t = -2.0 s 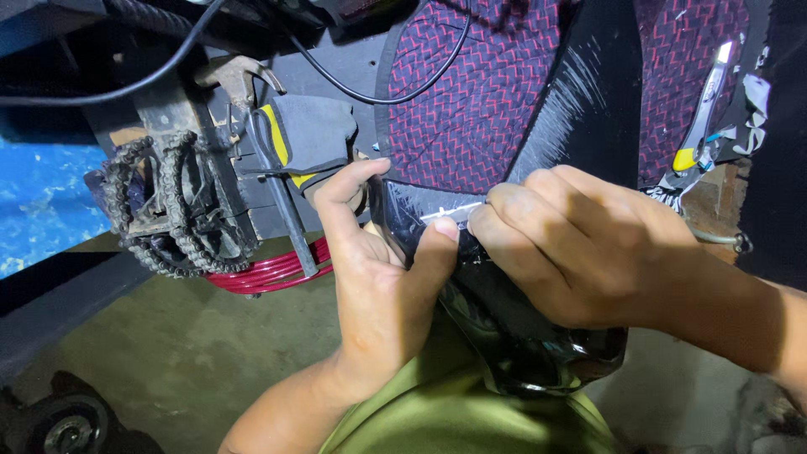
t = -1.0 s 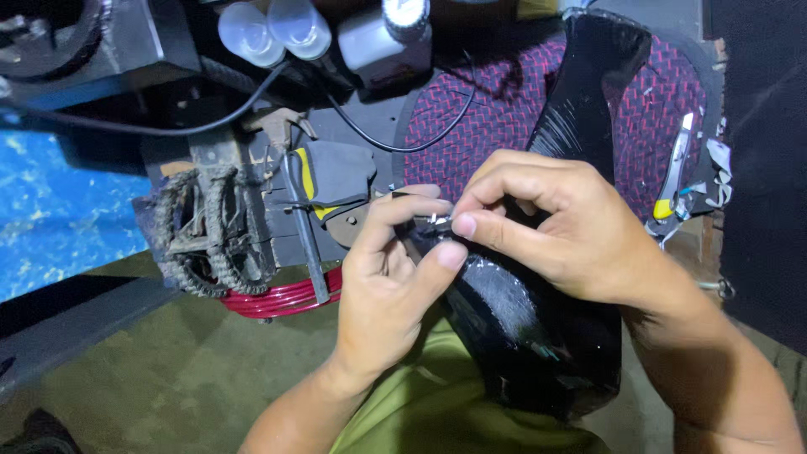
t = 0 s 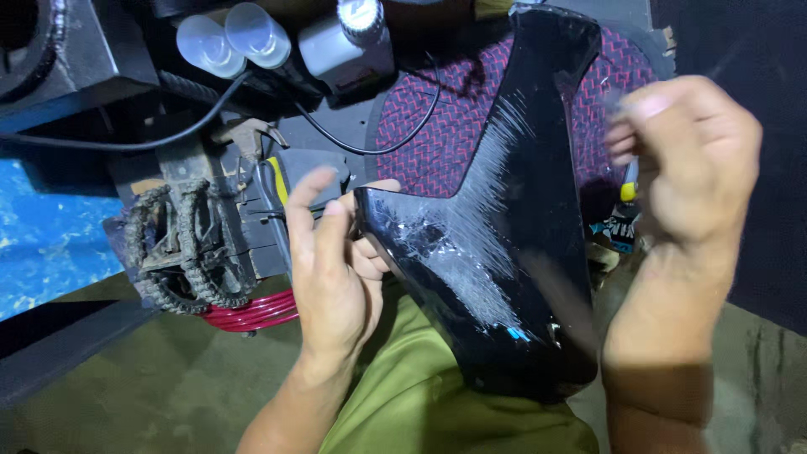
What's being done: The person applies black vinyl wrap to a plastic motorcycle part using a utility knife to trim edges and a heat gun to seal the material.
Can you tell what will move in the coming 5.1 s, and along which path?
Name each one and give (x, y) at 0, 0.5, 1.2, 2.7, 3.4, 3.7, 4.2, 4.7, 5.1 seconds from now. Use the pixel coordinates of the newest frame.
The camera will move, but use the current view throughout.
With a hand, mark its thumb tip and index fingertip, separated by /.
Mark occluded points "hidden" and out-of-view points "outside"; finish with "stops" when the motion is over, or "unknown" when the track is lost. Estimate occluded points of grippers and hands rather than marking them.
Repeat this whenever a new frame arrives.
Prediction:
black plastic motorcycle fairing: (520, 221) (515, 219) (518, 230) (570, 221) (532, 232) (515, 234) (516, 227) (523, 230) (523, 228)
small metal razor blade: (614, 107) (671, 131) hidden hidden (517, 242) (480, 249) (476, 268) (478, 268) (487, 269)
left hand: (332, 206)/(326, 181) (341, 201)/(362, 163) (389, 198)/(395, 176) (459, 238)/(429, 165) (395, 202)/(416, 201) (401, 207)/(422, 214) (404, 191)/(428, 197) (399, 189)/(427, 196) (398, 188)/(427, 192)
right hand: (644, 110)/(633, 116) (667, 131)/(678, 100) (508, 326)/(502, 253) (615, 159)/(624, 156) (540, 251)/(534, 235) (503, 262)/(504, 245) (497, 275)/(494, 260) (499, 279)/(499, 269) (503, 280)/(504, 270)

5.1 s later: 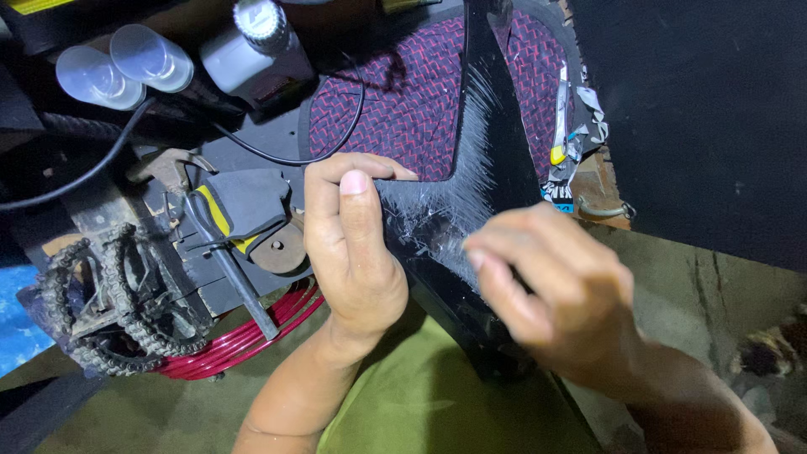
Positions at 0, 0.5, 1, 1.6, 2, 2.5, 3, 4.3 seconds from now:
small metal razor blade: (459, 245) (458, 240) (441, 227) (438, 216) (457, 206) (449, 213) (449, 213) (433, 198)
right hand: (477, 253)/(476, 242) (478, 245)/(477, 231) (462, 230)/(459, 212) (459, 225)/(460, 207) (481, 212)/(475, 198) (479, 216)/(462, 203) (476, 211)/(456, 204) (457, 201)/(443, 183)

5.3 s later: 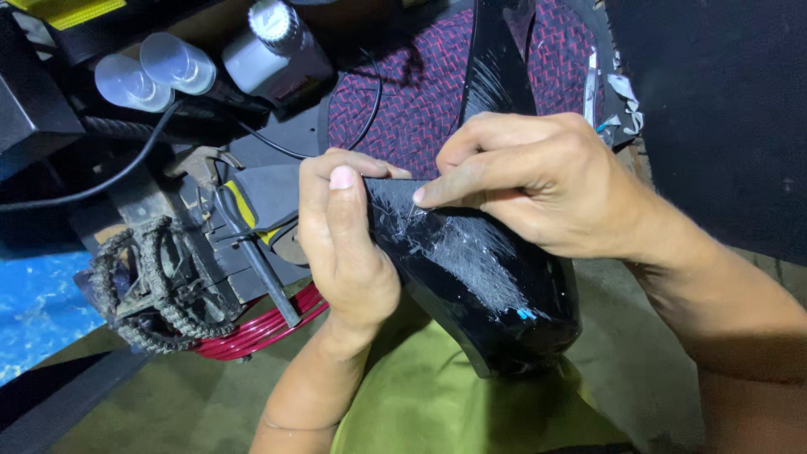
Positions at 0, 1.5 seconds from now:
black plastic motorcycle fairing: (492, 202) (510, 183)
right hand: (462, 198)/(430, 194) (501, 226)/(499, 216)

